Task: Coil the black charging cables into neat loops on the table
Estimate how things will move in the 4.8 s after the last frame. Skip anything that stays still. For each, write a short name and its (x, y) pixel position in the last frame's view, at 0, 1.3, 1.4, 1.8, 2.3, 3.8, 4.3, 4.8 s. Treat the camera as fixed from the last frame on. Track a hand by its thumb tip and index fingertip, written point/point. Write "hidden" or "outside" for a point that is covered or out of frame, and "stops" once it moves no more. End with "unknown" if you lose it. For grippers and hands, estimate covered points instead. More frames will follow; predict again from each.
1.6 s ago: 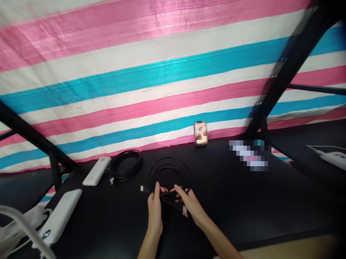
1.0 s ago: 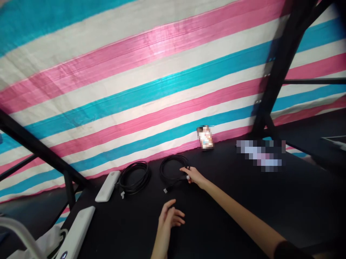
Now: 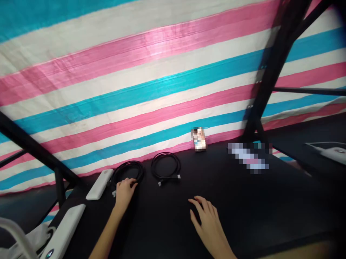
black coiled cable: (128, 175) (187, 240) (189, 243) (200, 247) (197, 246) outside outside hidden
left hand: (137, 182)/(137, 180) outside outside/(193, 258) (168, 216)/(160, 199) (146, 211)/(151, 215) outside outside/(155, 244) outside
right hand: (193, 210)/(190, 201) (205, 210)/(199, 202) (205, 212)/(200, 202) (208, 221)/(201, 207) (221, 205)/(208, 205) outside/(216, 236) outside outside

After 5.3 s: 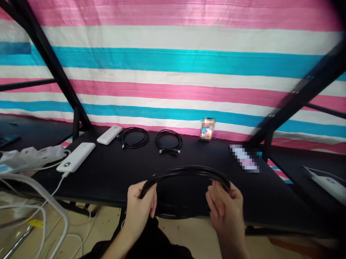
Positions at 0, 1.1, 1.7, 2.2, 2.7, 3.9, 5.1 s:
black coiled cable: (185, 189) (180, 186) (184, 198) (176, 193) (160, 182) (171, 137) (170, 138)
black coiled cable: (135, 137) (135, 137) (135, 137) (135, 137) (135, 137) (135, 137) (129, 155)
left hand: (157, 177)/(150, 206) (166, 186)/(167, 186) (163, 186)/(160, 185) (155, 181)/(155, 175) (145, 177)/(135, 195) (163, 140)/(159, 140) (143, 158)/(141, 157)
right hand: (210, 181)/(206, 181) (181, 206)/(166, 215) (201, 188)/(206, 176) (193, 175)/(188, 171) (175, 169)/(173, 167) (181, 139)/(184, 138) (194, 147)/(193, 144)

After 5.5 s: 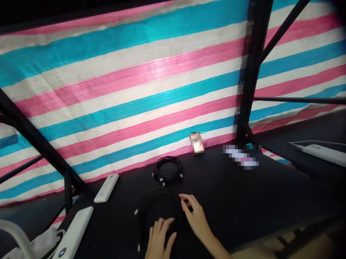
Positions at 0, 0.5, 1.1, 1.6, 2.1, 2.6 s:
black coiled cable: (159, 216) (163, 223) (163, 224) (163, 225) (163, 224) (163, 221)
left hand: (171, 231)/(173, 219) (142, 215)/(143, 217) (140, 220)/(140, 221) (139, 220)/(139, 220) (141, 220)/(139, 224) (145, 220)/(139, 209)
right hand: (183, 200)/(179, 197) (184, 202)/(179, 202) (182, 202)/(179, 203) (182, 203)/(179, 204) (183, 204)/(179, 205) (179, 210)/(178, 197)

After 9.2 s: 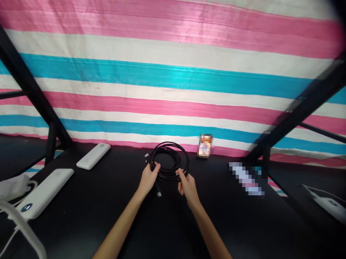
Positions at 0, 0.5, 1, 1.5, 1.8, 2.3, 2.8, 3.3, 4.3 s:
left hand: (161, 163)/(159, 167) (157, 164)/(153, 159) (142, 161)/(141, 161) (139, 166)/(137, 172) (142, 168)/(140, 172) (145, 170)/(146, 170) (145, 170)/(145, 171) (146, 170)/(147, 171) (148, 169)/(148, 170)
right hand: (178, 168)/(175, 173) (176, 164)/(180, 160) (186, 167)/(185, 163) (184, 169)/(182, 168) (184, 170)/(181, 169) (182, 171)/(180, 167) (207, 164)/(206, 160) (203, 158)/(209, 150) (202, 158)/(206, 150)

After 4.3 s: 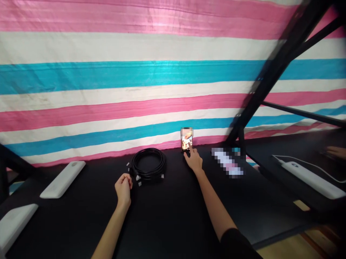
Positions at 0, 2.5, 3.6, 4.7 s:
black coiled cable: (149, 163) (95, 175) (99, 172) (82, 170)
left hand: (130, 179)/(130, 180) (117, 174)/(120, 171) (111, 171)/(110, 171) (84, 176)/(88, 173)
right hand: (186, 153)/(189, 144) (119, 182)/(118, 173) (139, 185)/(136, 184) (138, 188)/(135, 187)

